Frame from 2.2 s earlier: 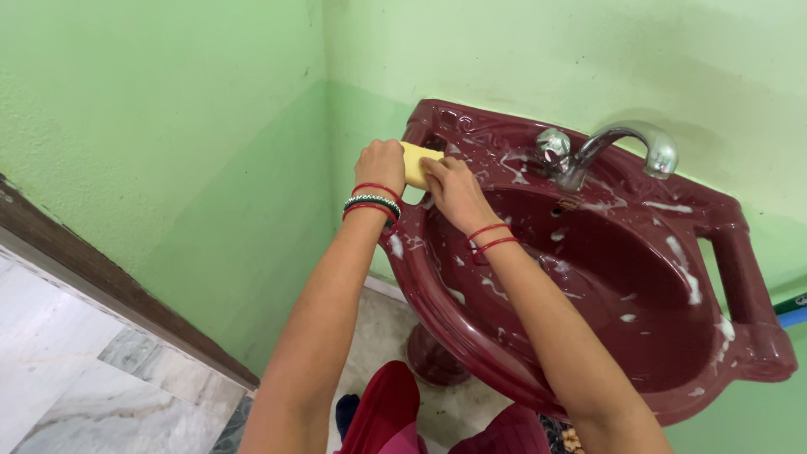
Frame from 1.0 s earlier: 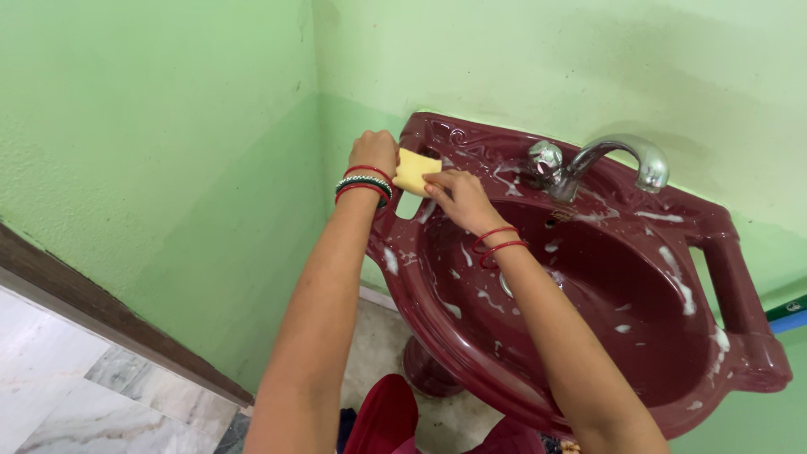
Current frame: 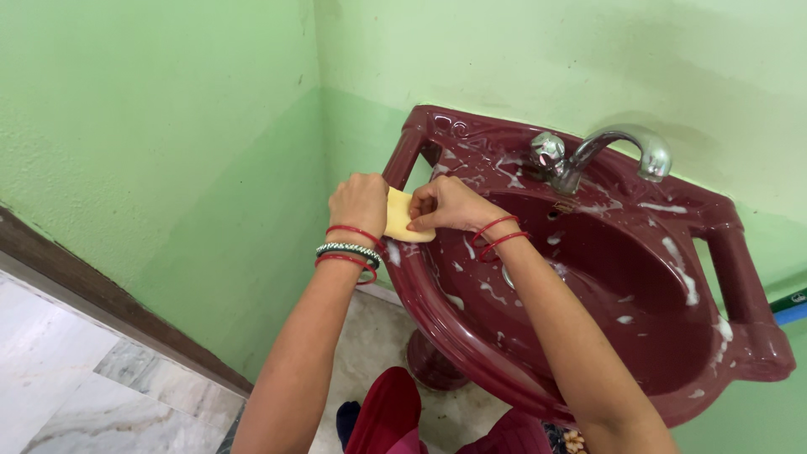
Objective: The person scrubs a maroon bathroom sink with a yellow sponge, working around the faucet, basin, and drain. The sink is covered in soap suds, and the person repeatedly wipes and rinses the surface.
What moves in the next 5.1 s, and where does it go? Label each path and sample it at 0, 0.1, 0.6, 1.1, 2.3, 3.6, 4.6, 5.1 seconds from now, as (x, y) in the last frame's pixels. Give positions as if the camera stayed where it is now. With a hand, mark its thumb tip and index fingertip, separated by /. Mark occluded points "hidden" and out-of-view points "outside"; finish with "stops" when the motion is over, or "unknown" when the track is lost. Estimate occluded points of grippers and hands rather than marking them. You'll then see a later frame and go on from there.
yellow sponge: (403, 216) (405, 218) (421, 243) (424, 228) (460, 210) (485, 200) (484, 188) (478, 183)
left hand: (376, 193)/(378, 196) (380, 198)/(384, 200) (406, 247)/(406, 232) (404, 218)/(404, 216) (442, 184)/(439, 183) (467, 184)/(466, 185) (468, 182)/(466, 182) (474, 190)/(471, 193)
right hand: (413, 229)/(420, 221) (416, 232)/(421, 224) (436, 256)/(434, 250) (435, 237)/(436, 228) (460, 208)/(462, 196) (486, 203)/(482, 181) (489, 197)/(479, 177) (496, 190)/(491, 177)

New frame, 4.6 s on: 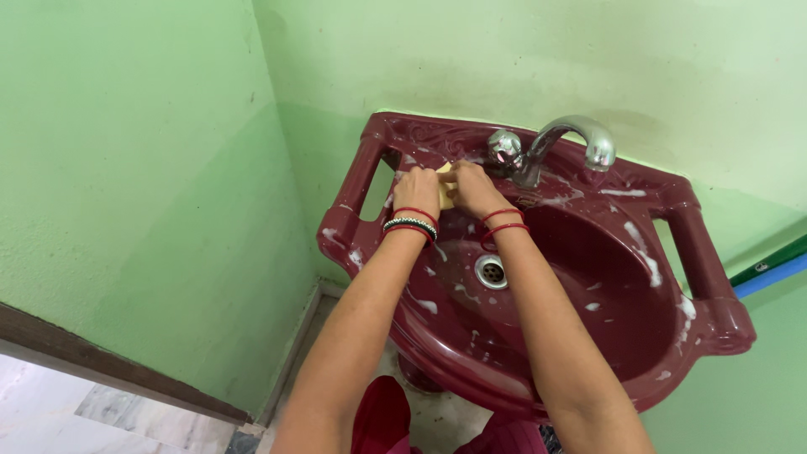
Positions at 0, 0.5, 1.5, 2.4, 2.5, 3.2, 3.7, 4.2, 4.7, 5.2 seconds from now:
yellow sponge: (445, 187) (439, 181) (450, 177) (452, 175) (454, 174) (461, 174) (474, 197) (465, 198) (473, 220) (470, 215)
left hand: (428, 182)/(427, 182) (436, 189)/(434, 192) (442, 183)/(439, 183) (445, 186)/(446, 182) (447, 186)/(448, 182) (456, 186)/(457, 180) (459, 193)/(463, 186) (457, 193)/(455, 189) (459, 220)/(462, 216) (455, 213)/(450, 205)
right hand: (452, 195)/(440, 176) (458, 187)/(452, 175) (458, 186)/(453, 174) (468, 178)/(463, 174) (470, 178)/(468, 178) (479, 177)/(475, 177) (489, 200)/(491, 185) (475, 203)/(475, 192) (484, 223)/(495, 215) (477, 213)/(482, 217)

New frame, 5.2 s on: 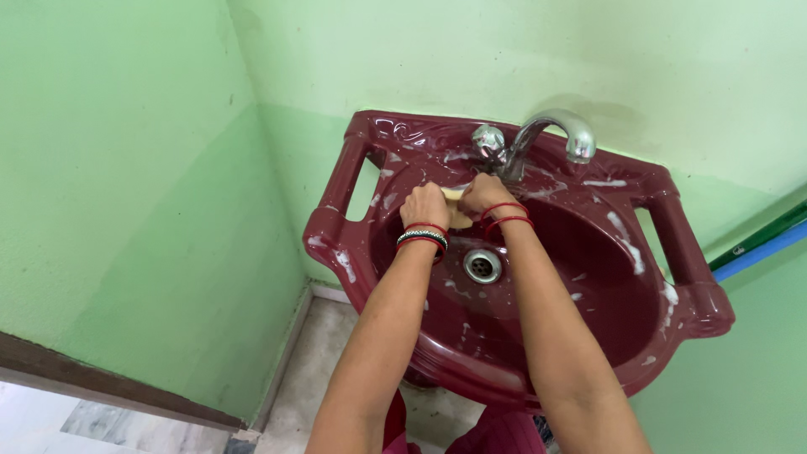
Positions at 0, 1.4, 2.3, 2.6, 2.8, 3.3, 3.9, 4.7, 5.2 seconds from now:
yellow sponge: (455, 207) (480, 205) (480, 223) (488, 216) (485, 222) (495, 227) (496, 194) (500, 193) (507, 194)
left hand: (441, 206)/(435, 198) (458, 213)/(474, 201) (463, 240)/(477, 218) (465, 235)/(481, 205) (461, 240)/(479, 213) (472, 260)/(491, 218) (475, 226)/(486, 186) (473, 216)/(493, 187) (473, 222)/(502, 189)
right hand: (462, 205)/(467, 209) (497, 205)/(495, 201) (492, 230)/(490, 225) (505, 222)/(501, 218) (498, 229)/(496, 223) (505, 239)/(509, 232) (511, 198)/(519, 191) (510, 202)/(512, 194) (526, 201)/(522, 188)

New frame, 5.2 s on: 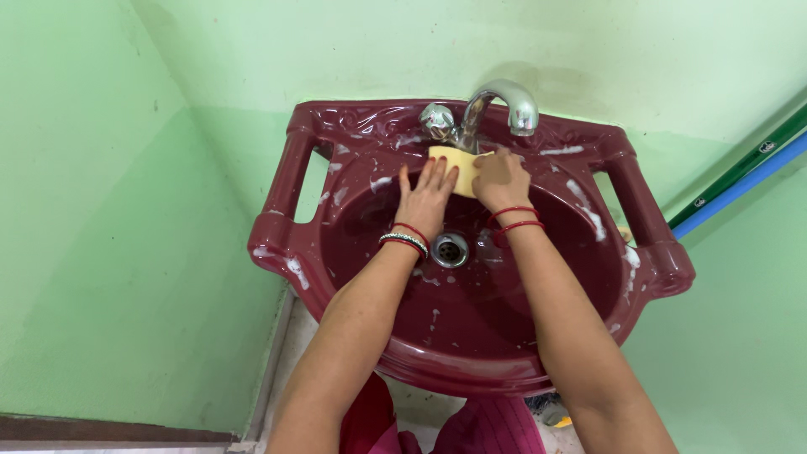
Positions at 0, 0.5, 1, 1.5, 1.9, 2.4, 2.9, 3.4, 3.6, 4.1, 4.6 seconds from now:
yellow sponge: (460, 170) (467, 175) (484, 169) (495, 160) (499, 158) (510, 169) (507, 186) (507, 215) (510, 219) (514, 176) (534, 176)
left hand: (430, 204)/(454, 166) (453, 189)/(457, 172) (474, 191)/(480, 178) (492, 215)/(495, 162) (495, 218)/(499, 163) (498, 210)/(508, 171) (491, 200)/(492, 189) (514, 249)/(503, 217) (518, 253)/(506, 217) (512, 218)/(515, 172) (519, 237)/(543, 186)
right hand: (480, 175)/(475, 162) (484, 170)/(481, 166) (510, 160)/(508, 160) (512, 159)/(511, 165) (507, 161)/(514, 163) (535, 162)/(540, 159) (514, 182)/(520, 181) (519, 211)/(529, 210) (515, 209)/(520, 215) (531, 165)/(537, 164) (547, 174)/(564, 168)

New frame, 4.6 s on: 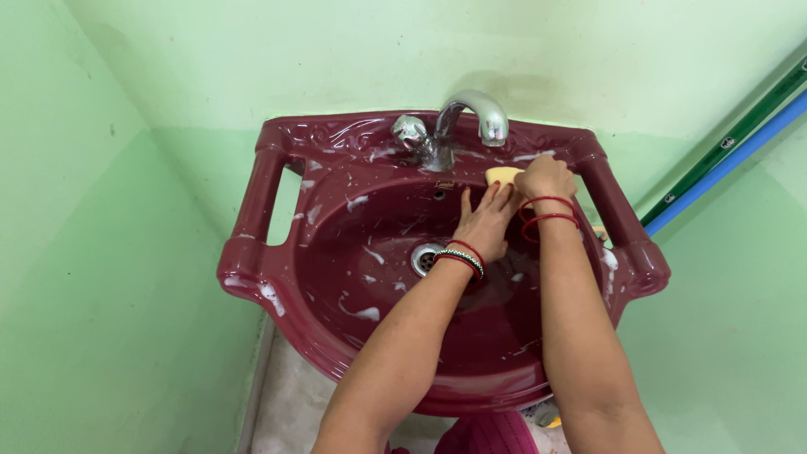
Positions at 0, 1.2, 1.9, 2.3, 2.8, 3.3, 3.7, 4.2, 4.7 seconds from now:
yellow sponge: (509, 182) (478, 163) (493, 162) (530, 171) (490, 168) (486, 183) (462, 175) (441, 169) (452, 173)
left hand: (498, 243)/(518, 192) (475, 226)/(482, 176) (481, 225)/(493, 177) (512, 251)/(523, 197) (480, 222)/(486, 176) (478, 212)/(481, 189) (459, 209)/(455, 163) (451, 200)/(427, 160) (463, 209)/(429, 164)
right hand: (522, 179)/(538, 172) (479, 165)/(489, 160) (499, 164)/(500, 165) (518, 179)/(532, 174) (500, 171)/(509, 175) (493, 189)/(498, 176) (476, 174)/(474, 166) (452, 183)/(449, 163) (459, 180)/(466, 159)

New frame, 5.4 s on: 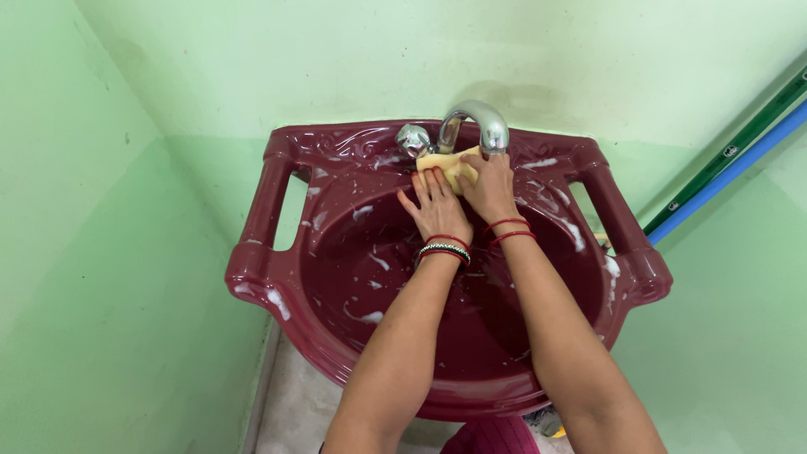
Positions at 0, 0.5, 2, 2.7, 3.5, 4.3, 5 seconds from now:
yellow sponge: (450, 168) (449, 173) (444, 192) (484, 216) (447, 212) (498, 223) (500, 227)
left hand: (455, 216)/(432, 168) (447, 197)/(433, 169) (454, 206)/(428, 183) (484, 230)/(466, 209) (459, 227)/(426, 203) (503, 243)/(484, 216) (504, 250)/(489, 224)
right hand: (460, 179)/(465, 158) (463, 185)/(467, 172) (460, 203)/(458, 196) (495, 216)/(505, 214) (459, 220)/(453, 215) (510, 219)/(522, 212) (501, 215)/(523, 205)

